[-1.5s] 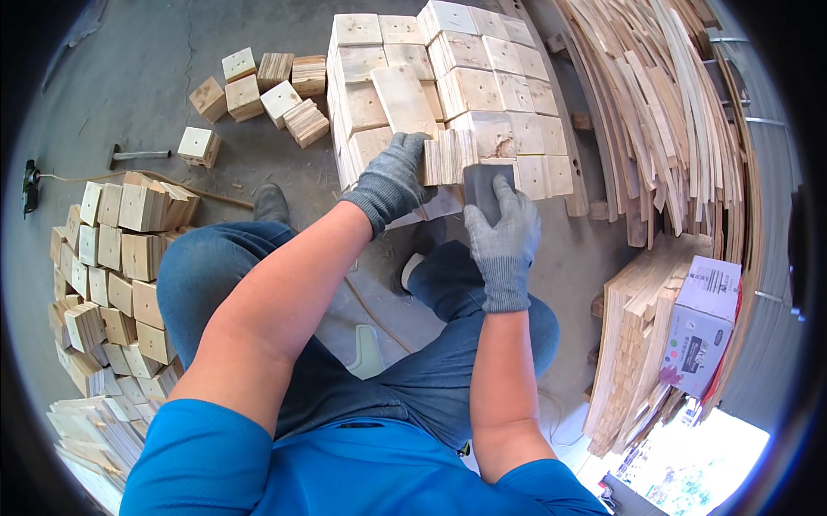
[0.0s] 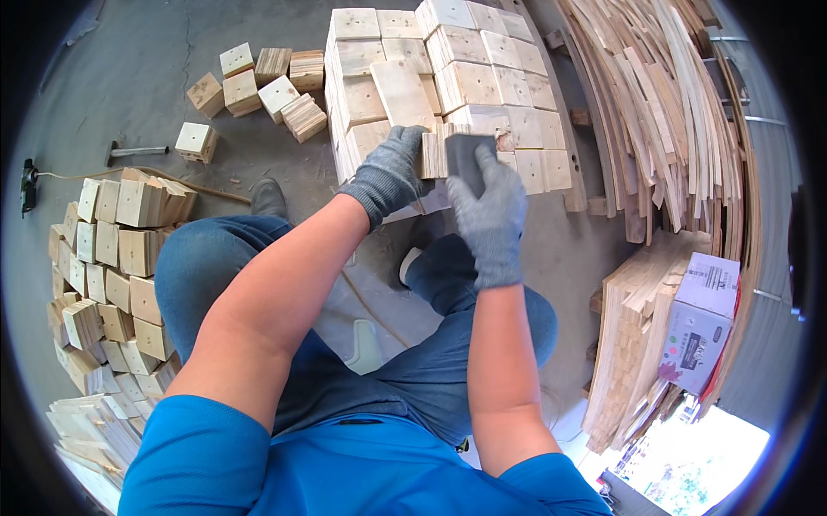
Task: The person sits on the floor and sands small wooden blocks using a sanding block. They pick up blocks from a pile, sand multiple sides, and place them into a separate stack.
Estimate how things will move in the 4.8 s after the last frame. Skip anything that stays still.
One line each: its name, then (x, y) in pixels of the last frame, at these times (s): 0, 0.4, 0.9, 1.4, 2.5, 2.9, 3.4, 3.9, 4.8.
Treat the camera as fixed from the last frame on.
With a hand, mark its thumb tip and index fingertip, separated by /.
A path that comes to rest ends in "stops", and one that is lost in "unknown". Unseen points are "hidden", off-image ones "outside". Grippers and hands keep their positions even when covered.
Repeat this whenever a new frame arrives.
black sanding block: (469, 163) (446, 137) (452, 185) (482, 112) (545, 209) (544, 208) (540, 201) (527, 178) (513, 166)
layered wooden block: (438, 152) (425, 153) (448, 144) (450, 152) (410, 162) (408, 167) (391, 166) (161, 156) (120, 348)
left hand: (428, 184)/(425, 132) (426, 179)/(421, 130) (429, 180)/(424, 134) (431, 180)/(426, 134) (386, 153)/(387, 152) (382, 157)/(380, 168) (355, 159)/(357, 146) (185, 178)/(137, 115) (142, 352)/(112, 339)
right hand: (453, 182)/(483, 150) (433, 158)/(459, 124) (437, 209)/(466, 169) (473, 127)/(497, 101) (535, 214)/(566, 194) (534, 212)/(565, 191) (530, 207)/(560, 185) (518, 185)/(546, 160) (506, 172)/(525, 143)

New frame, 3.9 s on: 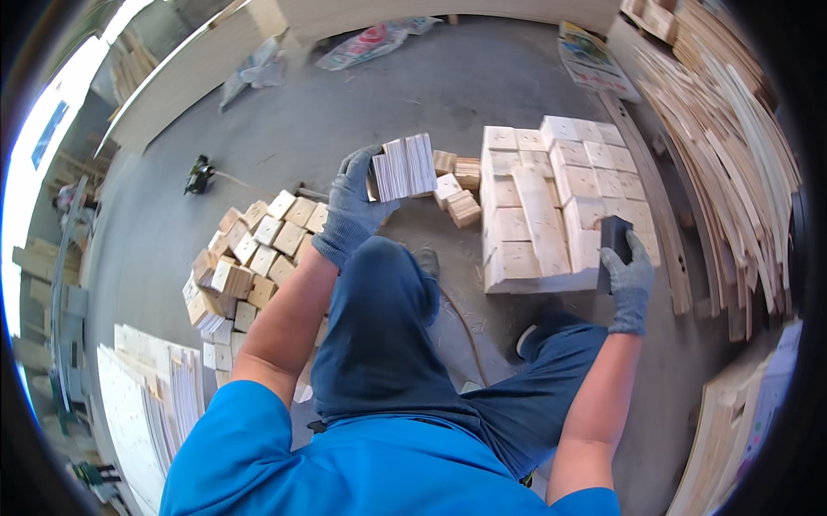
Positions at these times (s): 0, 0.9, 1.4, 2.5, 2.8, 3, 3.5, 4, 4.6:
black sanding block: (615, 248) (609, 245) (610, 246) (599, 241) (593, 245) (604, 243) (607, 246) (613, 249) (613, 257)
layered wooden block: (403, 168) (270, 299) (232, 313) (240, 309) stops
left hand: (395, 197)/(378, 151) (280, 320)/(260, 297) (234, 324)/(214, 300) (421, 302)/(450, 262) (513, 402)/(558, 381) (532, 425)/(575, 403) (538, 453)/(575, 431) (558, 444)/(588, 420) (522, 295)/(535, 268)
right hand: (607, 252)/(629, 233) (603, 248)/(618, 226) (603, 251)/(619, 230) (588, 253)/(609, 234) (587, 251)/(610, 232) (594, 252)/(617, 232) (601, 258)/(622, 238) (608, 265)/(629, 244) (598, 261)/(621, 238)

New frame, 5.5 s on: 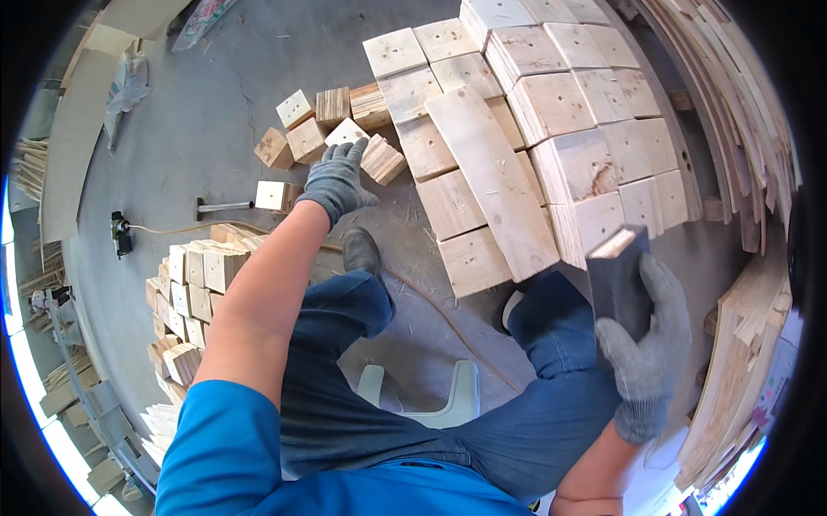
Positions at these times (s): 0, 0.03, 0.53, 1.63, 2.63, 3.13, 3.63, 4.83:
black sanding block: (619, 284) (621, 283) (618, 282) (615, 260) (635, 253) (629, 252) (614, 248) (537, 211)
layered wooden block: (382, 160) (382, 160) (388, 160) (372, 185) (520, 217) (515, 205) (517, 203) (509, 206)
left hand: (373, 202)/(360, 138) (375, 200)/(363, 138) (386, 177)/(382, 131) (342, 192)/(333, 154) (464, 221)/(514, 151) (478, 252)/(471, 146) (499, 248)/(490, 164) (521, 241)/(493, 171)
right hand: (602, 329)/(647, 265) (602, 328)/(648, 266) (602, 332)/(645, 265) (600, 298)/(639, 241) (618, 288)/(656, 235) (613, 285)/(649, 234) (599, 283)/(635, 231) (521, 238)/(551, 186)

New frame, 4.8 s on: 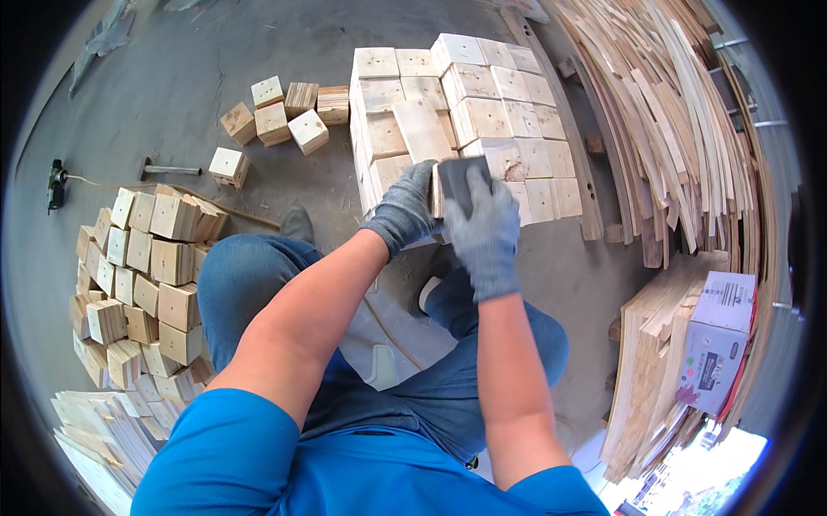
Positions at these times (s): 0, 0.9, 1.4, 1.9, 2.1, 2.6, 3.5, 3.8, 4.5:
black sanding block: (465, 186) (454, 224) (466, 141) (457, 203) (475, 144) (459, 222) (486, 197) (507, 143) (499, 191)
layered wooden block: (441, 190) (459, 185) (450, 193) (457, 178) (450, 190) (459, 183) (451, 190) (461, 192) (460, 189)
right hand: (452, 204)/(477, 170) (438, 242)/(465, 205) (446, 162)/(476, 129) (437, 222)/(468, 185) (454, 163)/(485, 135) (440, 242)/(470, 205) (466, 214)/(496, 181) (490, 150)/(515, 133) (498, 183)/(506, 171)

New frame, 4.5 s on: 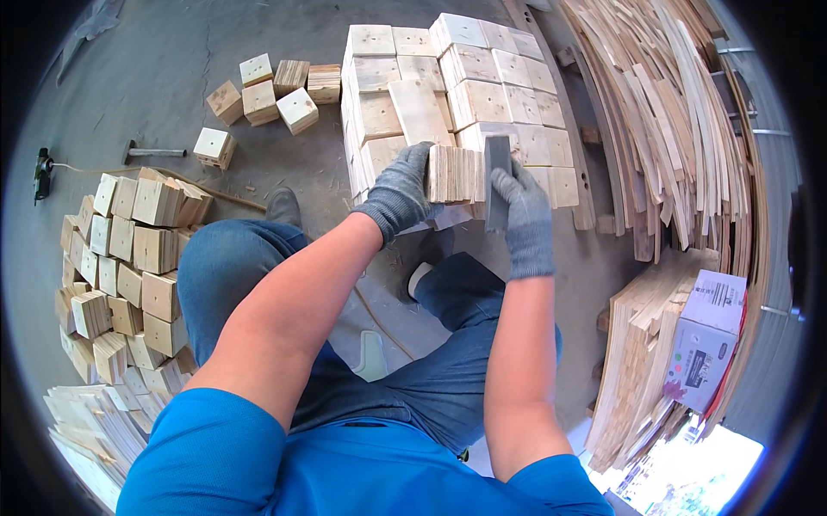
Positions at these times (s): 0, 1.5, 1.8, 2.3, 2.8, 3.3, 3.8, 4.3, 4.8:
black sanding block: (498, 178) (548, 214) (557, 212) (556, 209) (551, 206) (550, 206) (521, 197) (473, 209) (480, 185)
layered wooden block: (456, 174) (454, 174) (447, 169) (432, 144) (423, 134) (451, 174) (443, 184) stops
left hand: (442, 203)/(434, 147) (438, 209)/(424, 137) (433, 204)/(423, 138) (422, 185)/(407, 119) (424, 174)/(400, 109) (420, 201)/(448, 154) (419, 214)/(422, 146) (442, 222)/(431, 156) (442, 220)/(432, 157)
right hand: (498, 169)/(505, 158) (551, 207)/(557, 192) (556, 211)/(570, 193) (556, 209)/(571, 191) (550, 207)/(568, 187) (545, 209)/(567, 188) (509, 213)/(538, 186) (456, 232)/(485, 197) (461, 203)/(493, 170)

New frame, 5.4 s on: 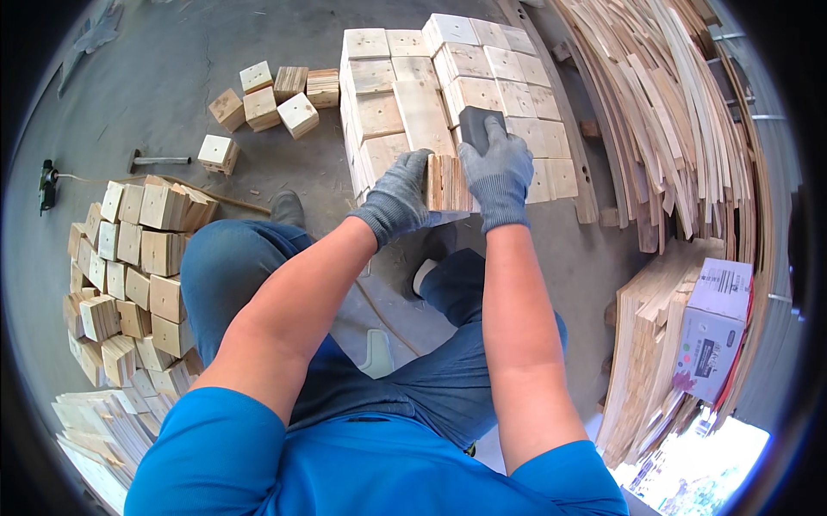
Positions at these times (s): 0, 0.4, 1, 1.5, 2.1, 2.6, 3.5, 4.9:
black sanding block: (482, 133) (466, 212) (465, 206) (471, 130) (451, 161) (457, 225) (481, 222) (547, 195)
left hand: (447, 216)/(432, 155) (439, 209)/(427, 157) (444, 211)/(428, 156) (456, 219)/(435, 158) (444, 210)/(433, 155) (444, 207)/(430, 158) (443, 210)/(431, 158) (425, 195)/(445, 144)
right hand: (464, 152)/(491, 124) (447, 232)/(478, 199) (442, 226)/(476, 190) (452, 149)/(481, 120) (433, 180)/(460, 144) (435, 241)/(465, 204) (460, 241)/(492, 209) (531, 208)/(562, 188)

